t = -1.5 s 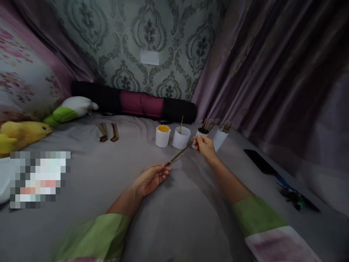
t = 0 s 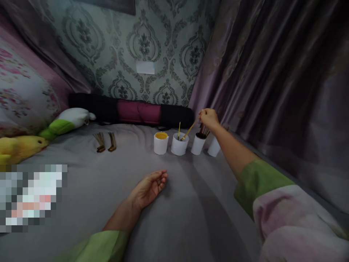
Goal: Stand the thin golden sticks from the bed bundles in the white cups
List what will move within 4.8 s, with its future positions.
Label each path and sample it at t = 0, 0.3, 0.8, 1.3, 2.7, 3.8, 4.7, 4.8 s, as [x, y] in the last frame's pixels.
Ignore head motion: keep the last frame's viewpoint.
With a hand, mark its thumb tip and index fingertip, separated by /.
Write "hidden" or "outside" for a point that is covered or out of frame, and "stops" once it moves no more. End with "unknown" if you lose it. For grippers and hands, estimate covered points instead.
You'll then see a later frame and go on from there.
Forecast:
thin golden stick: [190, 130] [189, 129] [187, 130] [185, 131] [182, 133] stops
right hand: [201, 110]/[198, 115] [197, 111]/[194, 115] [191, 116]/[189, 119] [189, 118]/[186, 122] [184, 123]/[182, 127] [183, 126]/[180, 128] stops

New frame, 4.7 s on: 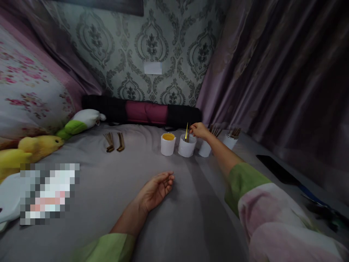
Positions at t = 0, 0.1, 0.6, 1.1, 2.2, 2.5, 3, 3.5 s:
right hand: [190, 127]/[189, 129] [191, 127]/[189, 129] [193, 126]/[190, 127] [194, 125]/[192, 128] [192, 143]/[190, 149] [183, 155]/[182, 161] [182, 158]/[181, 165] [184, 159]/[181, 165]

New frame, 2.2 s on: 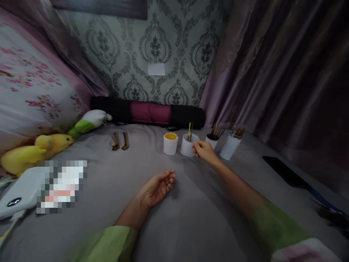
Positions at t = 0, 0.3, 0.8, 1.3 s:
right hand: [194, 142]/[192, 148] [184, 154]/[183, 160] [184, 157]/[182, 163] [185, 158]/[183, 164]

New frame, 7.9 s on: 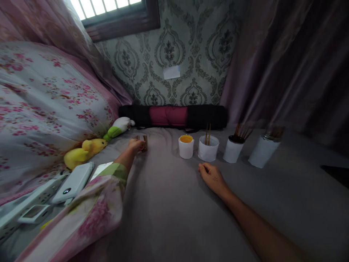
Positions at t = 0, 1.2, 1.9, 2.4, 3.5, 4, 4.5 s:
thin golden stick: hidden [147, 145] [153, 148] [161, 151] [170, 148] [175, 146] [184, 146]

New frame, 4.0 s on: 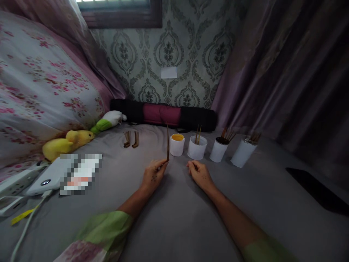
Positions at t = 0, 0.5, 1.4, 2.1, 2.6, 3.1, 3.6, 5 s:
thin golden stick: [167, 142] [175, 142] [190, 157] [189, 161] [191, 159] [193, 160] stops
left hand: [168, 164]/[171, 160] [167, 167]/[171, 161] [172, 172]/[175, 166] [173, 174]/[177, 169] [172, 172]/[177, 170] [174, 171]/[178, 170] [175, 173]/[179, 170] [175, 175]/[179, 172]
right hand: [189, 162]/[186, 167] [187, 164]/[184, 166] [184, 164]/[181, 162] [184, 162]/[181, 164] [185, 163]/[181, 164] [186, 161]/[184, 163] [188, 161]/[185, 163] [191, 160]/[188, 162]

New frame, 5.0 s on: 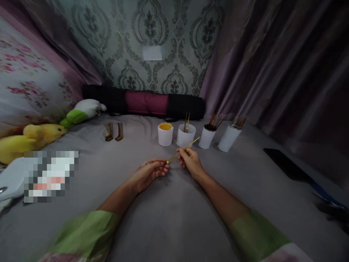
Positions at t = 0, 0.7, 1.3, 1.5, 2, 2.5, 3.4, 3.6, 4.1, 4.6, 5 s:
thin golden stick: [183, 151] [183, 153] [182, 154] [181, 155] [180, 157] [182, 153] [207, 121] [206, 118] [201, 119] [198, 120] [196, 121]
left hand: [164, 165]/[168, 161] [164, 165]/[169, 162] [164, 165]/[168, 162] [164, 165]/[168, 162] [164, 164]/[167, 161] [160, 163]/[164, 159] [156, 160]/[160, 156] stops
right hand: [180, 148]/[178, 151] [192, 143]/[186, 148] [203, 140]/[196, 143] [203, 140]/[197, 143] [201, 143]/[198, 145] [204, 138]/[202, 141] [231, 105]/[226, 109] [228, 101]/[223, 105] [215, 100]/[210, 105] [207, 102]/[204, 107] [201, 104]/[199, 109]

